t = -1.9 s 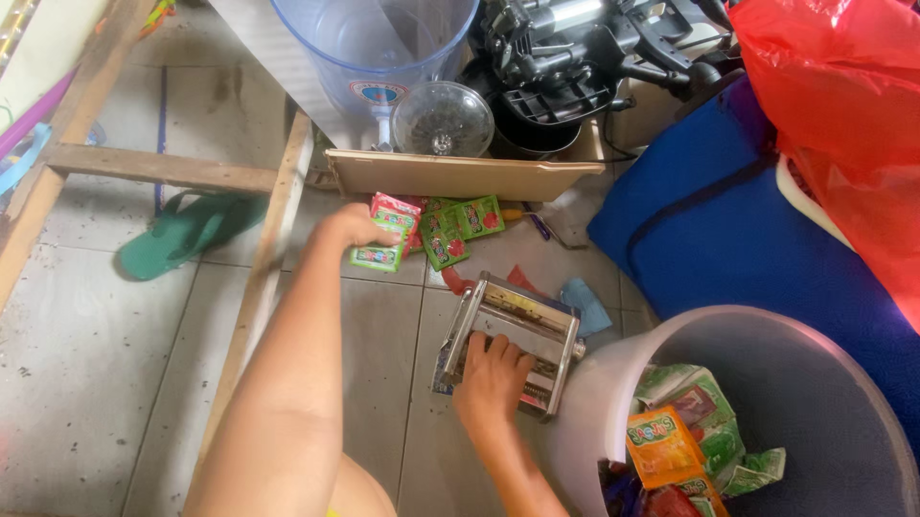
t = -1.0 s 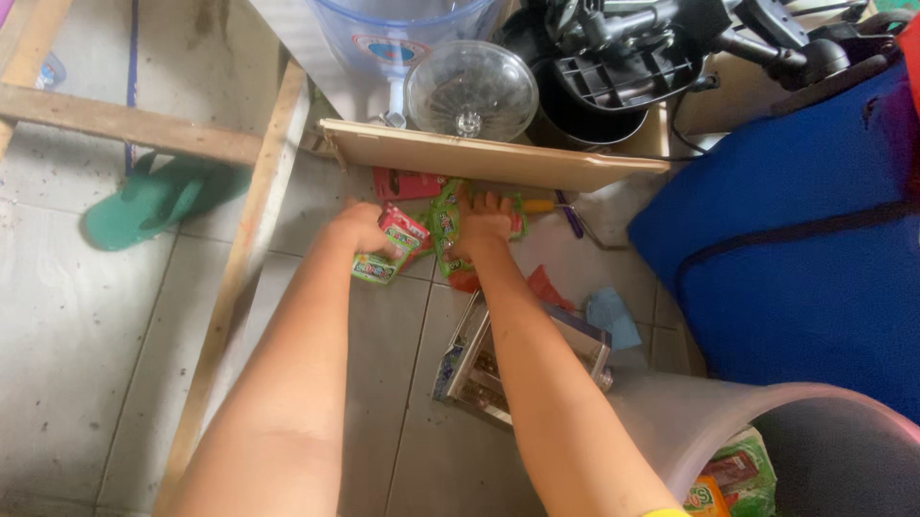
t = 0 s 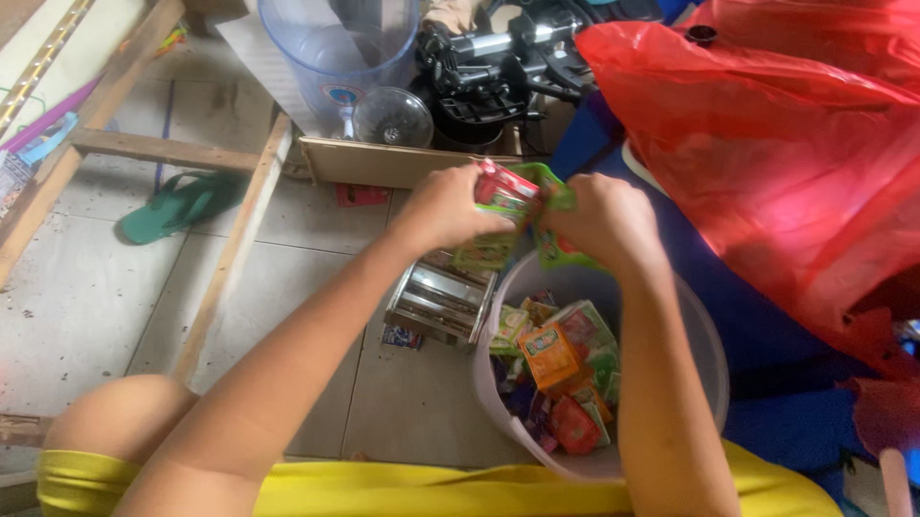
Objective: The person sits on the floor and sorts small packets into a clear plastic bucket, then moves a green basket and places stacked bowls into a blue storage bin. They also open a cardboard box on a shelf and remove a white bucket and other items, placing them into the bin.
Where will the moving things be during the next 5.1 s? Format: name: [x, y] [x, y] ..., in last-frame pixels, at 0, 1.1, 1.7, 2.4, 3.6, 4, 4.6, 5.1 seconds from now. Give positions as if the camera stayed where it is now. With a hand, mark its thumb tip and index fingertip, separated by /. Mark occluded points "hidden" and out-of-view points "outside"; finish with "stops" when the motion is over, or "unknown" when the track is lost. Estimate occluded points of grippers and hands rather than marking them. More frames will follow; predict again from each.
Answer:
metal pasta maker: [441, 299] [437, 266] [427, 261] [439, 259] [441, 262] [381, 260] [323, 228] [323, 228]
translucent white plastic bucket: [601, 359] [601, 359] [601, 359] [601, 359] [601, 359] [601, 359] [590, 339] [503, 261]
bunch of red and light green packets: [499, 208] [555, 408] stops
strip of green packets: [558, 223] [539, 189] stops
purple and blue packet: [402, 336] [402, 336] [378, 292] [343, 231] [470, 164] stops
left hand: [507, 227]/[484, 188] [372, 297]/[370, 293] [382, 295]/[370, 289] [339, 242]/[335, 234] [408, 262]/[403, 277] [345, 258]/[325, 268] [530, 255]/[522, 223] [449, 178]/[452, 159]
right hand: [545, 221]/[571, 226] [415, 304]/[416, 307] [441, 297]/[427, 295] [421, 306]/[420, 314] [474, 278]/[478, 259] [451, 303]/[448, 281] [692, 301]/[705, 290] [656, 255]/[622, 260]

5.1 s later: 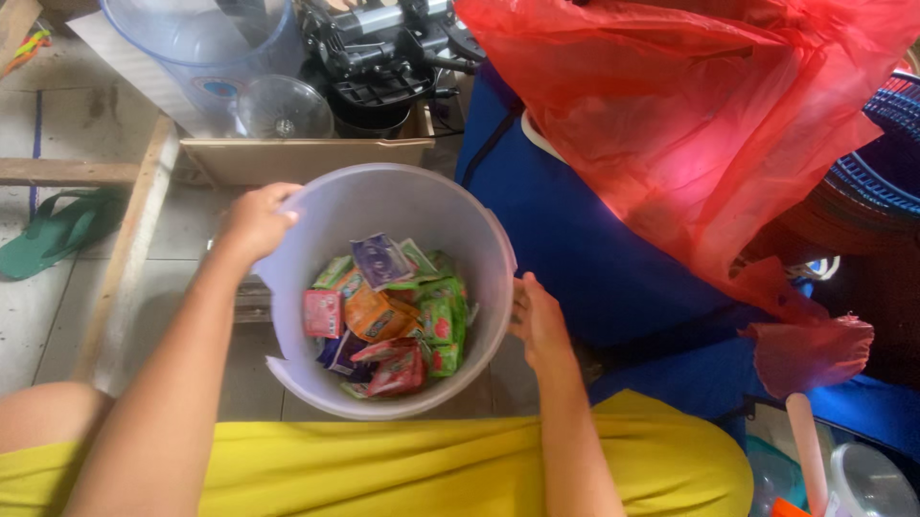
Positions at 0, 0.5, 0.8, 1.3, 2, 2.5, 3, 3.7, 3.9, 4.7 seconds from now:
translucent white plastic bucket: [388, 290] [301, 211] [304, 206] [313, 206] [347, 247] stops
light blue paper slip: [430, 256] [430, 256] [435, 258] [443, 261] [485, 309] [483, 303] [491, 290] [477, 315] [471, 342] hidden
left hand: [296, 218]/[300, 193] [192, 197]/[177, 168] [198, 203]/[184, 171] [218, 188]/[207, 157] [455, 296]/[463, 280] [446, 316]/[460, 314] [468, 363]/[473, 310] [421, 367]/[460, 344] [432, 454]/[495, 448] [259, 415]/[266, 346]
right hand: [533, 275]/[507, 279] [475, 258]/[472, 252] [438, 261]/[437, 249] [445, 257]/[445, 252] [527, 296]/[527, 285] [539, 337]/[544, 328] [567, 340]/[544, 313] [544, 365]/[516, 334] [510, 358]/[481, 360] [435, 206]/[415, 163]

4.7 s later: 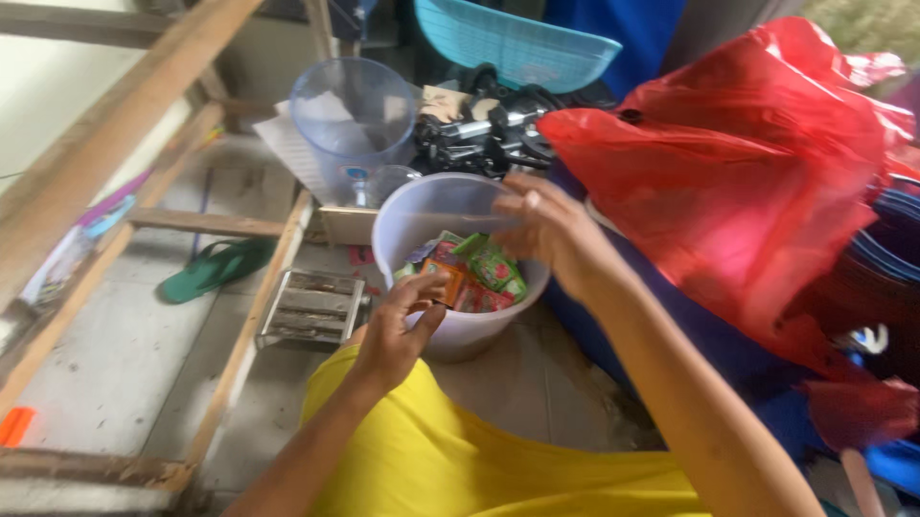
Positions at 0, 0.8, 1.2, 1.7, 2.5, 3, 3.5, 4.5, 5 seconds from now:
left hand: [444, 306]/[445, 274] [234, 321]/[277, 296] [241, 347]/[266, 352] [295, 386]/[252, 330] outside outside outside outside outside
right hand: [535, 200]/[516, 186] [351, 292]/[355, 264] [338, 281]/[351, 276] [275, 324]/[242, 350] outside outside outside outside outside

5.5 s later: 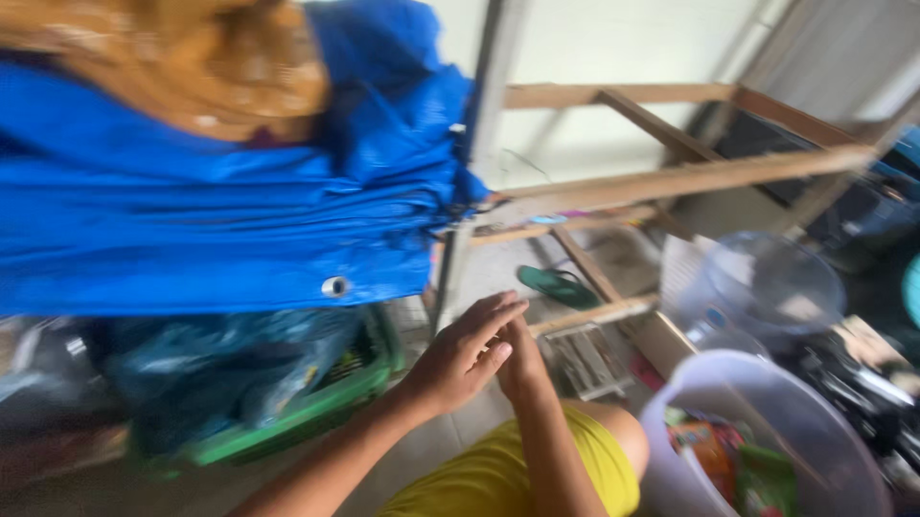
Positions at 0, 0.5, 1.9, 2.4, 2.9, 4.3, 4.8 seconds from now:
left hand: [503, 350]/[521, 303] [641, 384]/[639, 356] outside outside outside outside outside
right hand: [517, 306]/[494, 304] [761, 395]/[736, 365] outside outside outside unknown

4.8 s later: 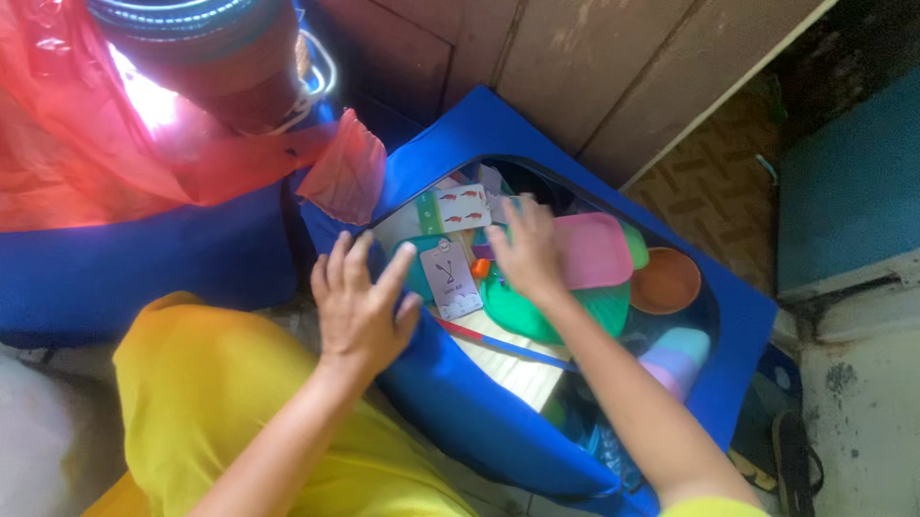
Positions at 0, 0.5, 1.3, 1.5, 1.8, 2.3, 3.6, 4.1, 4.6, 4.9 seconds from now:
pink lidded container: [586, 251] [552, 295] [569, 324] stops
stack of pastel cups: [670, 363] [670, 363] [657, 506] [643, 493] [662, 495] [702, 492] stops
left hand: [417, 299]/[412, 248] [504, 407]/[507, 403] [513, 468]/[525, 442] [518, 454]/[518, 439] [522, 451]/[528, 442] [532, 464]/[533, 449] outside outside/[617, 507] [581, 508]/[584, 478] [573, 504]/[572, 476]
right hand: [492, 231]/[509, 202] [524, 327]/[556, 282] [607, 475]/[616, 400] [615, 498]/[599, 403] [625, 468]/[613, 405] [584, 484]/[572, 414] outside outside/[685, 502] [604, 460]/[638, 415] [565, 434]/[559, 372]

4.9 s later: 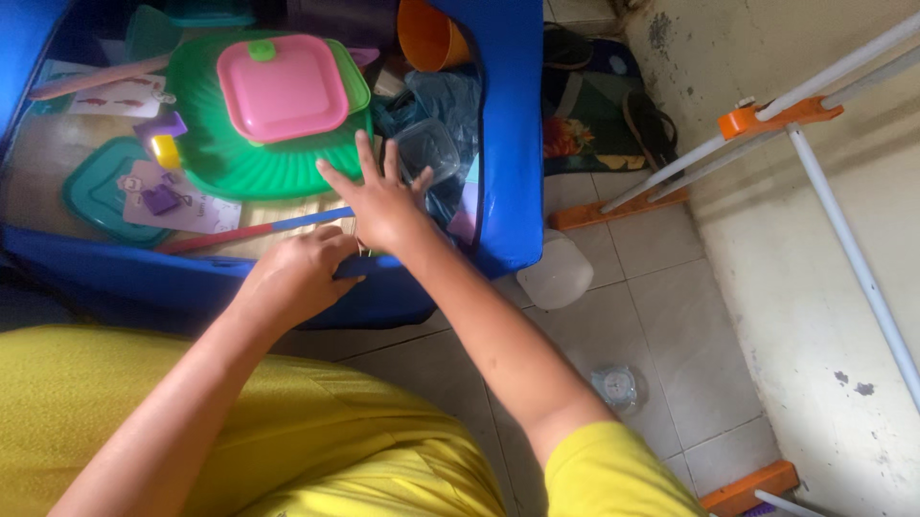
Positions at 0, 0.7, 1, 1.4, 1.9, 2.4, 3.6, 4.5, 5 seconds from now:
stack of blue and red basket bowls: outside outside outside outside outside outside outside [301, 42] [334, 242]
green ribbed plastic tray: [269, 126] [254, 129] [281, 142] [281, 151] [80, 248] stops
left hand: [359, 284]/[349, 259] [331, 292]/[323, 264] [230, 285]/[218, 256] [181, 298]/[174, 276] outside outside outside [134, 322]/[148, 281] [278, 348]/[271, 333]
right hand: [363, 225]/[321, 162] [346, 198]/[316, 121] [273, 256]/[182, 184] [263, 272]/[174, 159] outside outside outside [336, 95]/[348, 41] [389, 281]/[347, 184]

